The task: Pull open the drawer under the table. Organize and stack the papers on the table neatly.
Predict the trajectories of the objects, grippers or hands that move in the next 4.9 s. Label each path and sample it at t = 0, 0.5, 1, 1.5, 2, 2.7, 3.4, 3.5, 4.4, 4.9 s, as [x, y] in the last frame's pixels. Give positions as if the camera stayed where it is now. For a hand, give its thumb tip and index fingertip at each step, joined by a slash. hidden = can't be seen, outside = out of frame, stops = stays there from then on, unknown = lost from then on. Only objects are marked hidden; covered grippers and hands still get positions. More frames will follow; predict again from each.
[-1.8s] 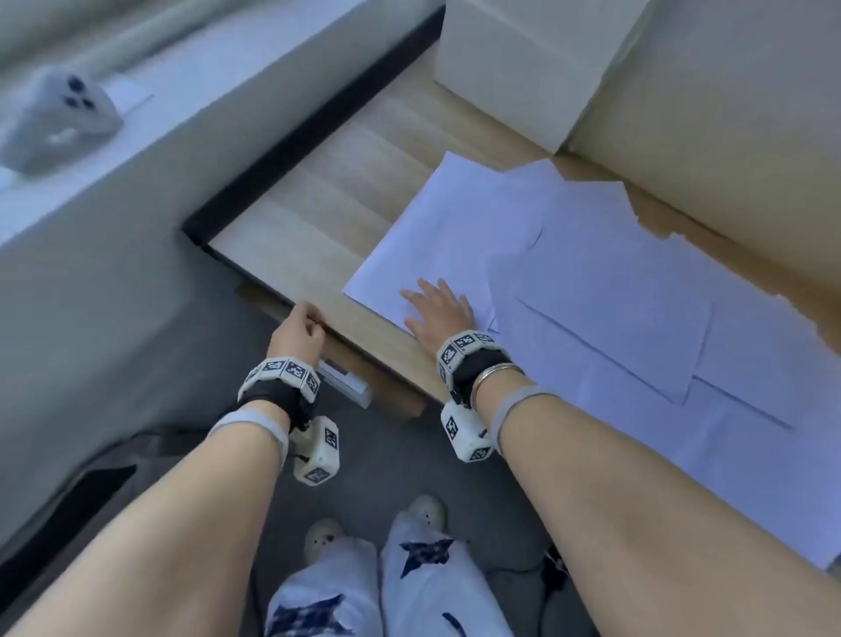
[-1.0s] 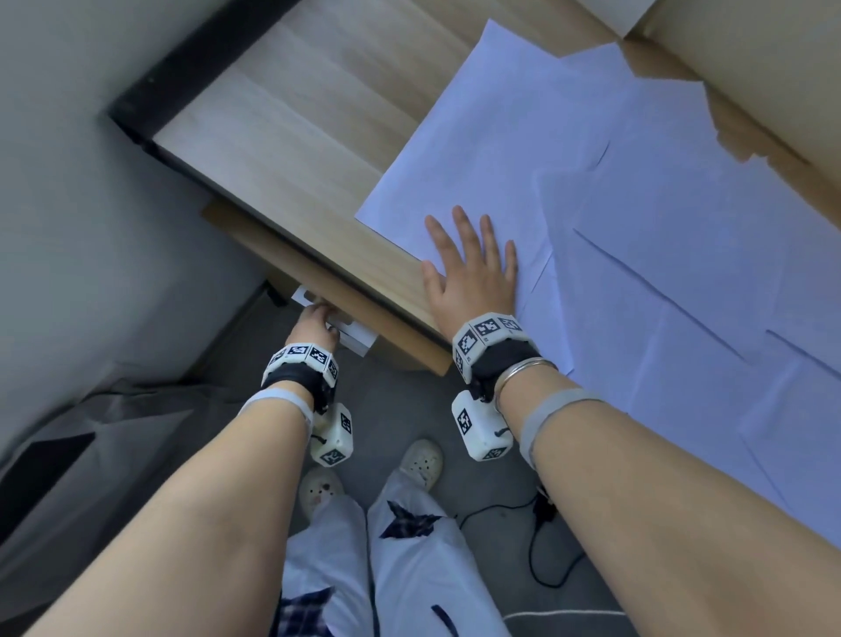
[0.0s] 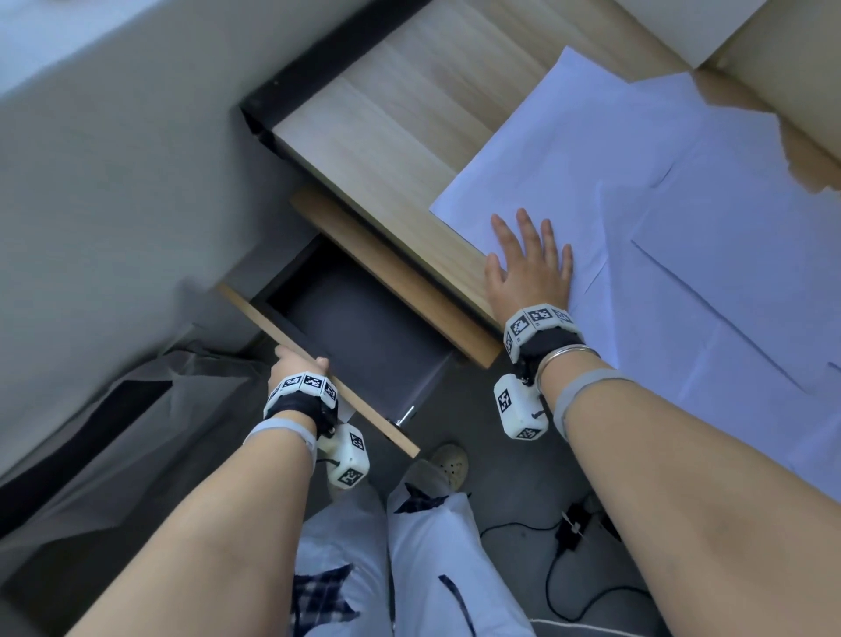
wood-front drawer with gray interior: [352, 339] [330, 359] [323, 365] [319, 365] [349, 402] [349, 402] hidden hidden hidden hidden
stack of white paper: [696, 302] [696, 302] [696, 302] [696, 302] [760, 276] [716, 261] [674, 223] [670, 220] [650, 210] [644, 215]
white paper sheet: outside outside outside outside outside outside outside outside outside [773, 206]
left hand: [320, 361]/[292, 363] [266, 420]/[237, 420] [243, 450]/[207, 446] [244, 422]/[223, 418] [452, 210]/[441, 206] [586, 215]/[563, 192] [634, 189]/[597, 185] [637, 199]/[605, 189] [602, 195]/[586, 180] [604, 182]/[580, 181]
right hand: [496, 256]/[499, 215] [501, 257]/[500, 217] [501, 258]/[502, 218] [502, 255]/[502, 216] [685, 281]/[692, 252] [746, 275]/[732, 266] [735, 294]/[760, 300] [724, 285]/[738, 291] [788, 297]/[763, 271] [781, 288]/[735, 273]

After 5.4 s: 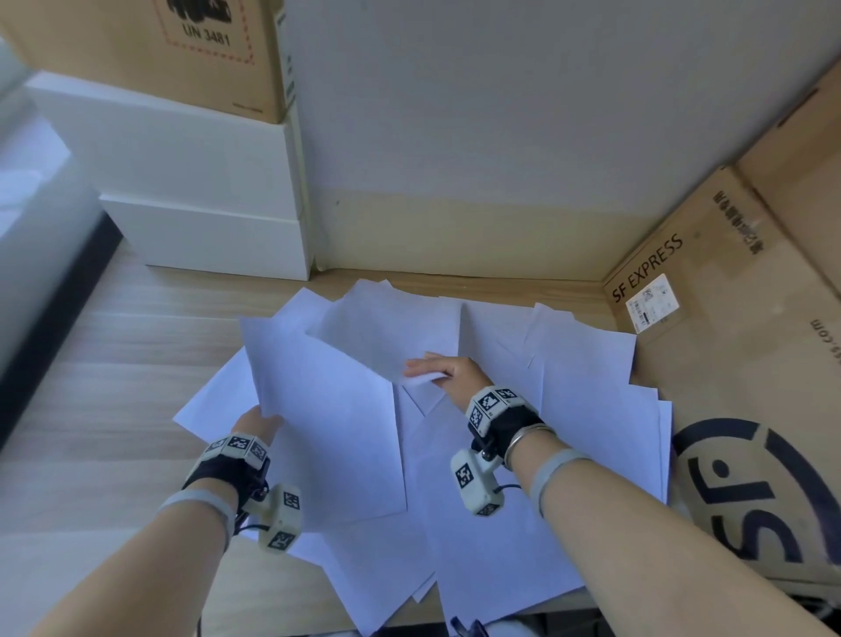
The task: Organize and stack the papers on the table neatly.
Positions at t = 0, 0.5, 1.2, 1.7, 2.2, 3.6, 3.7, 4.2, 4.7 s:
stack of white paper: [328, 423] [339, 409] [334, 355] [305, 313] [349, 305] [337, 351] [331, 352] [358, 360] [337, 338]
white paper sheet: [390, 335] [375, 387] [346, 350] hidden hidden hidden hidden hidden hidden
left hand: [281, 420]/[273, 424] [294, 413]/[276, 412] [281, 398]/[270, 397] [248, 377]/[234, 377] [296, 365]/[277, 364] [299, 383]/[290, 374] [297, 383]/[286, 374] [291, 375]/[284, 368] [289, 359]/[286, 341]
right hand: [436, 379]/[407, 375] [466, 398]/[448, 363] [435, 394]/[441, 381] [404, 338]/[407, 341] [436, 305]/[452, 325] [531, 275]/[534, 285] [516, 279]/[521, 291] [442, 301]/[445, 294] [416, 320]/[460, 284]

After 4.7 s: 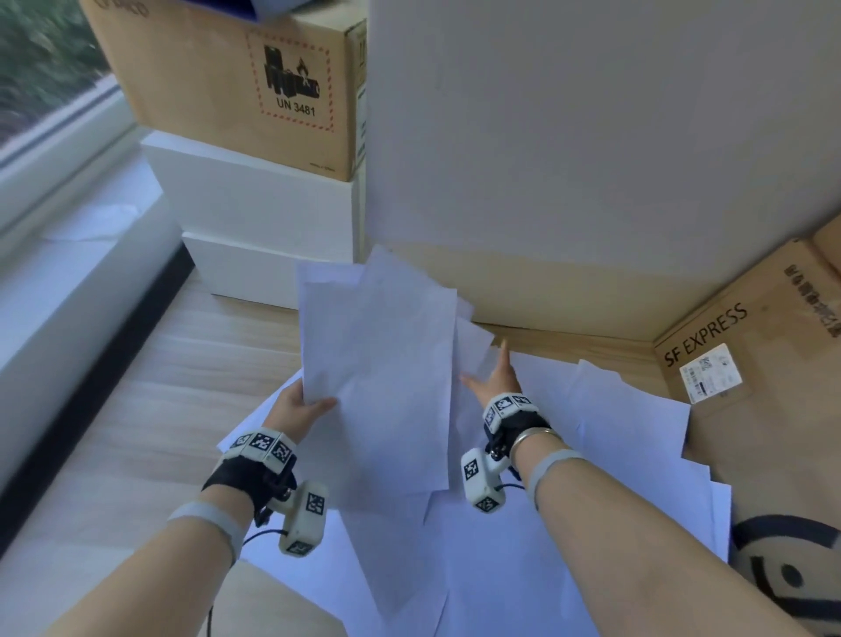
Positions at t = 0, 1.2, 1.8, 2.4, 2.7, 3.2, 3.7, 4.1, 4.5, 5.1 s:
stack of white paper: [381, 387] [449, 283] [431, 354] [419, 370] [429, 334] [423, 421] [427, 457] [426, 465] [429, 473] [439, 472]
small fanned bunch of white sheets: [644, 473] [644, 473] [644, 473] [644, 473] [644, 473] [644, 473] [644, 473] [701, 521] [709, 502] [737, 422]
left hand: [332, 402]/[330, 382] [405, 329]/[390, 319] [385, 341]/[376, 332] [403, 381]/[387, 368] [384, 333]/[380, 336] [383, 401]/[371, 406] [392, 434]/[373, 438] [387, 441]/[369, 445] [393, 448]/[378, 452] [400, 446]/[387, 445]
right hand: [458, 373]/[505, 339] [494, 335]/[512, 327] [477, 331]/[488, 328] [455, 381]/[490, 369] [473, 349]/[478, 349] unknown

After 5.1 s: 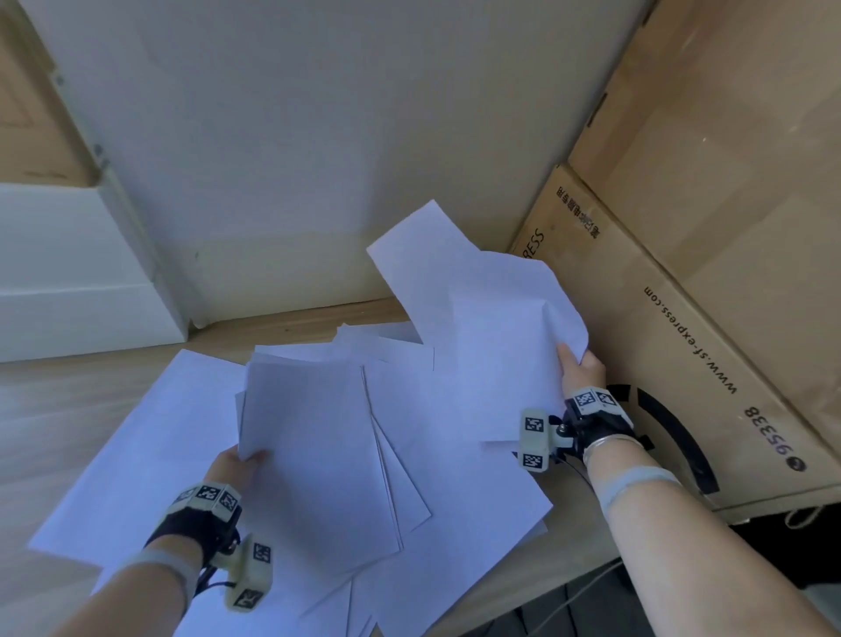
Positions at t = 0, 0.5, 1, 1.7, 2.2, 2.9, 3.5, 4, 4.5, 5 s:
stack of white paper: [318, 466] [318, 464] [300, 488] [291, 461] [304, 405] [278, 369] [268, 347] [278, 346] [270, 416] [277, 453]
small fanned bunch of white sheets: [489, 328] [435, 279] [336, 424] [310, 440] hidden hidden hidden hidden hidden hidden
left hand: [266, 457]/[255, 461] [266, 453]/[255, 461] [234, 474]/[235, 472] [209, 428]/[240, 442] [268, 420]/[256, 415] [234, 356]/[212, 323] [226, 368]/[214, 380] [227, 369]/[226, 372] [216, 433]/[207, 435] [229, 460]/[216, 466]
right hand: [560, 346]/[554, 352] [520, 281]/[513, 281] [437, 415]/[441, 406] [383, 415]/[398, 405] [349, 398]/[369, 389] [316, 351]/[323, 311] [325, 332]/[333, 315] [342, 353]/[346, 341] [472, 472]/[502, 440] [510, 459]/[514, 455]

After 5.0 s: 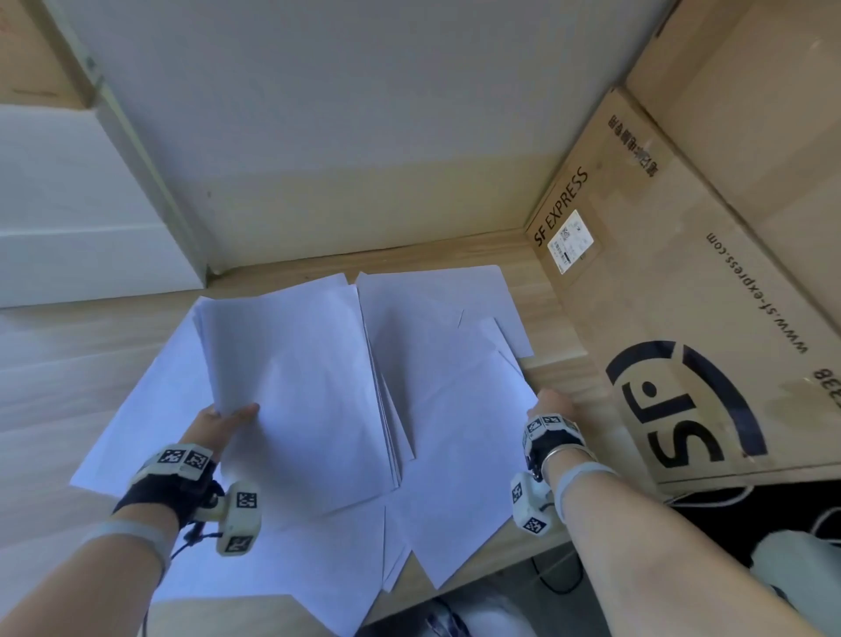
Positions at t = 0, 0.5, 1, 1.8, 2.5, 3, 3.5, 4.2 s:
stack of white paper: [302, 401] [295, 421] [309, 429] [313, 430] [319, 428] [323, 433] [323, 433] [309, 444]
small bunch of white sheets: [460, 453] [446, 410] [449, 415] [458, 381] [491, 354] [504, 359] [498, 259] [379, 337]
left hand: [256, 406]/[243, 411] [248, 424]/[238, 428] [260, 434]/[248, 439] [263, 436]/[250, 440] stops
right hand: [539, 413]/[542, 409] [478, 336]/[473, 332] [476, 383]/[510, 373] [495, 382]/[513, 368] [541, 350]/[544, 355] [555, 346]/[552, 354] [544, 278]/[542, 280] [443, 316]/[441, 313]

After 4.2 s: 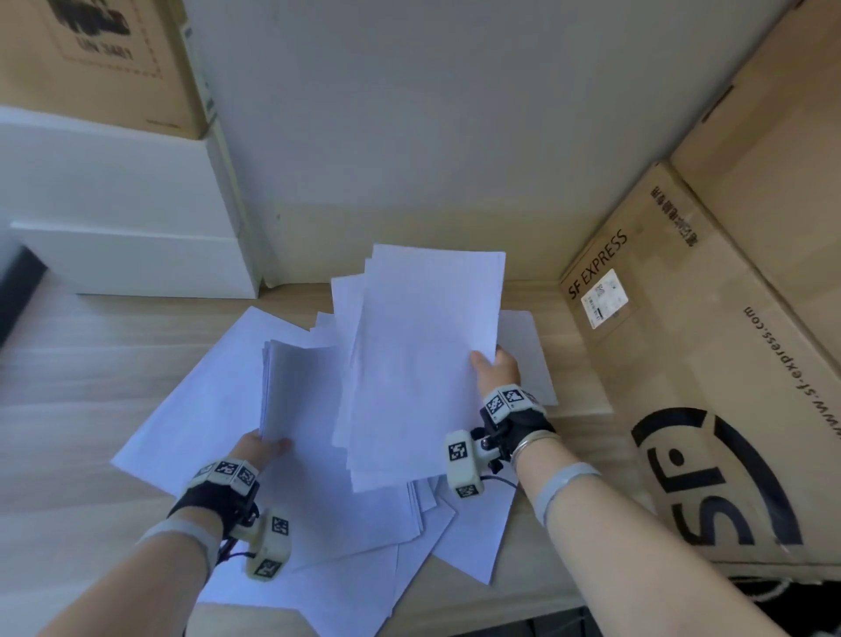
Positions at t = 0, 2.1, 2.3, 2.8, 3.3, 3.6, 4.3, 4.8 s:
stack of white paper: [328, 460] [345, 447] [344, 445] [339, 446] [349, 434] [359, 345] [325, 343] [307, 317]
pair of white paper sheets: [476, 525] [479, 433] [511, 407] [443, 388] [350, 422] hidden hidden hidden
left hand: [287, 451]/[276, 448] [297, 444]/[289, 442] [298, 442]/[289, 439] [298, 440]/[289, 436] [315, 444]/[305, 437] [315, 377]/[311, 374] [289, 360]/[273, 344] [250, 335]/[251, 336]
right hand: [475, 353]/[472, 350] [513, 445]/[512, 443] [559, 417]/[555, 413] [494, 388]/[489, 379] [397, 417]/[414, 401] [417, 357]/[418, 351] [362, 337]/[375, 322] [350, 318]/[361, 311]

